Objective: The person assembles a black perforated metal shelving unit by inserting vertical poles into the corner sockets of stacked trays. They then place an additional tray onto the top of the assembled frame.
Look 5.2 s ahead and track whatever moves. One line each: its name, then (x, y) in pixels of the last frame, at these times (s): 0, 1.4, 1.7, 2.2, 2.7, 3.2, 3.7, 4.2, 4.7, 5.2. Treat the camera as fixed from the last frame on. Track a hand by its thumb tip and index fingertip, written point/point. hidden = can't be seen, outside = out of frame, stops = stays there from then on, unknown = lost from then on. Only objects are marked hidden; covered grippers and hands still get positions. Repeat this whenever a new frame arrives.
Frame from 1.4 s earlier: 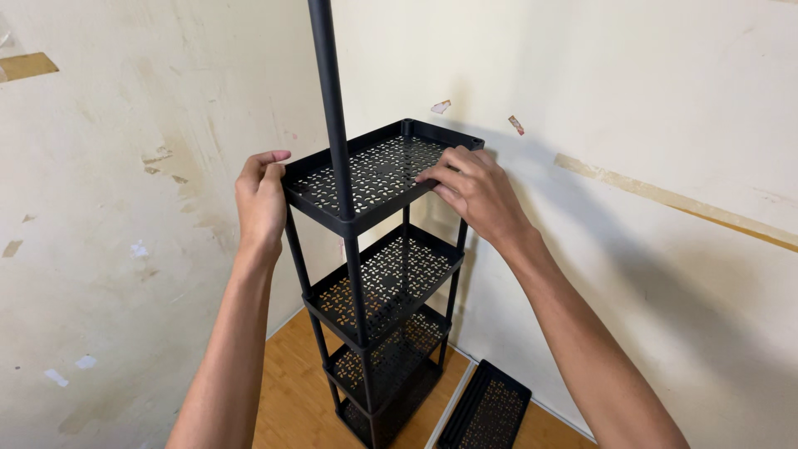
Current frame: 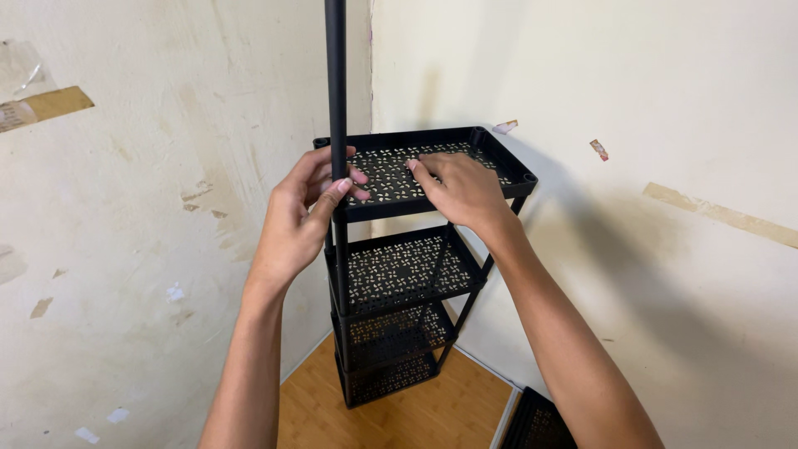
black pole: (338, 102) (324, 106) stops
left hand: (346, 181)/(351, 149) (332, 182)/(330, 144) (338, 178)/(330, 144) (334, 176)/(334, 143) (335, 185)/(323, 155) (336, 187)/(327, 162) (342, 186)/(339, 154) (334, 183)/(330, 156) (337, 184)/(325, 155) (337, 181)/(337, 151)
right hand: (412, 163)/(417, 166) (443, 201)/(456, 174) (446, 202)/(453, 178) (433, 196)/(447, 178) (435, 195)/(446, 178) (436, 195)/(447, 179) (430, 209)/(446, 179) (428, 208)/(447, 178) stops

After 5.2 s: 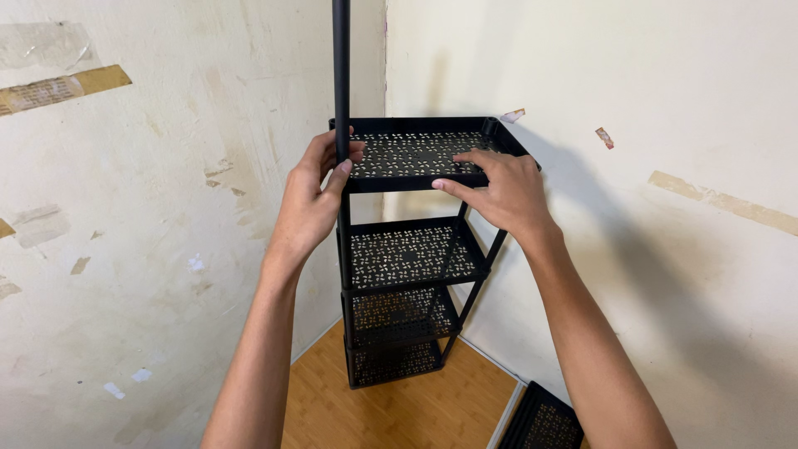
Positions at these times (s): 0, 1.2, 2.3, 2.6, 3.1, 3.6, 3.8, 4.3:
right hand: (433, 191)/(460, 161) (435, 189)/(460, 162) (433, 189)/(460, 162) (434, 190)/(461, 163) (434, 190)/(460, 163) (435, 189)/(460, 162) (434, 191)/(462, 164) (455, 170)/(468, 174)

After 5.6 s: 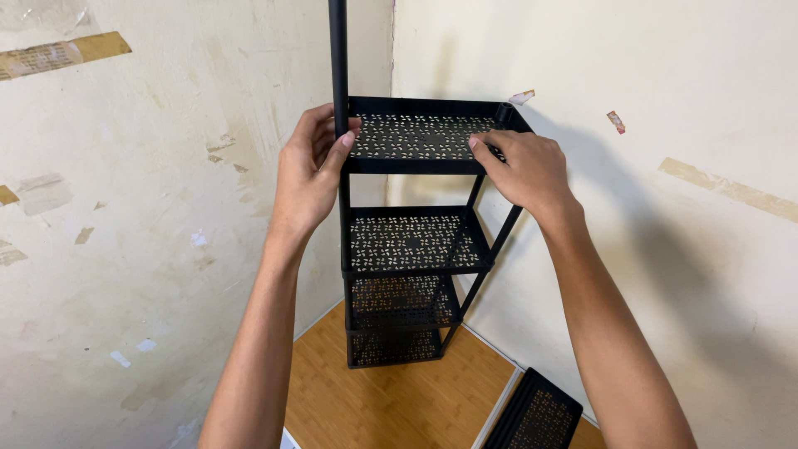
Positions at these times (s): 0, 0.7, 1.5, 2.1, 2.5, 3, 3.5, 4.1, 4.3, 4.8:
black pole: (339, 79) (332, 73) (336, 66) (337, 61) (332, 60) (333, 63) (331, 59) stops
left hand: (350, 132)/(343, 106) (343, 129)/(343, 103) (349, 132)/(340, 108) (346, 123)/(339, 91) (342, 116)/(338, 88) (343, 118)/(342, 85) (345, 114)/(345, 88) (340, 111)/(337, 89) (336, 112)/(341, 90) (340, 119)/(341, 93)
right hand: (474, 142)/(478, 145) (475, 145)/(480, 148) (478, 139)/(481, 143) (483, 140)/(486, 143) (481, 149)/(485, 137) (494, 126)/(500, 119) (494, 130)/(498, 129) stops

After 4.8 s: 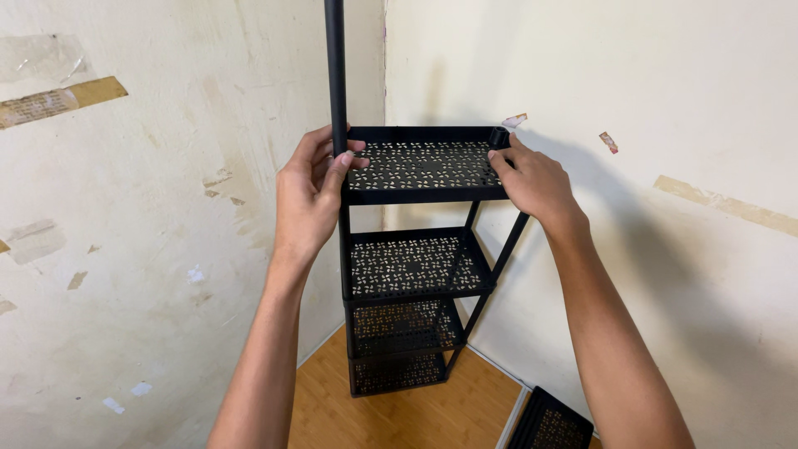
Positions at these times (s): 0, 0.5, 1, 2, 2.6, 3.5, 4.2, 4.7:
right hand: (494, 152)/(498, 157) (494, 153)/(498, 155) (494, 154)/(498, 154) (494, 154)/(499, 154) (501, 151)/(490, 159) (501, 147)/(484, 164) (490, 155)/(508, 144) (485, 146)/(502, 136)

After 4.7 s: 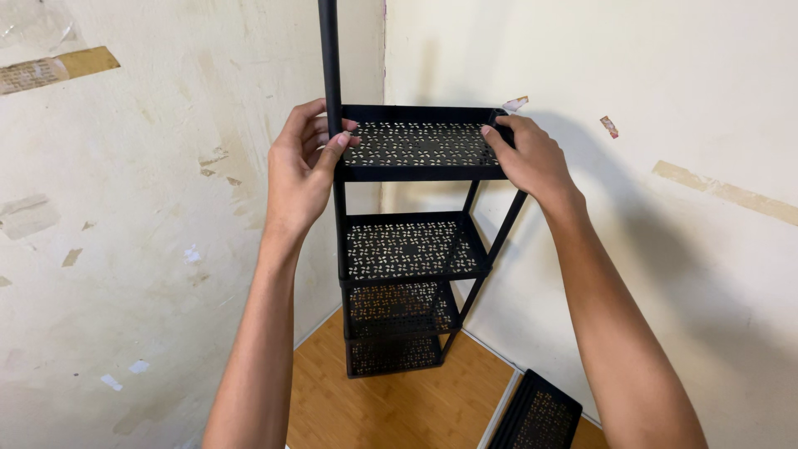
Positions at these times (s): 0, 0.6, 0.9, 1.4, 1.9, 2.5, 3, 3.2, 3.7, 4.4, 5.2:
right hand: (484, 130)/(502, 120) (485, 137)/(508, 126) (487, 135)/(505, 117) (491, 135)/(511, 123) (491, 134)/(500, 127) (492, 137)/(495, 138) (495, 136)/(498, 137) (494, 136)/(498, 139) (494, 135)/(494, 142) (448, 145)/(443, 147) (480, 179)/(447, 150)

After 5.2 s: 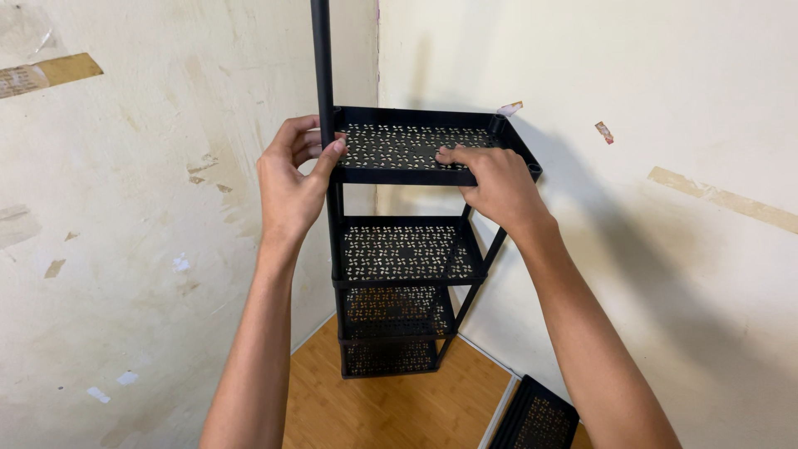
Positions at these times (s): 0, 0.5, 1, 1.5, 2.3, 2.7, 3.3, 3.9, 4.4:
right hand: (474, 186)/(441, 157) (443, 203)/(458, 168) (448, 155)/(453, 148) stops

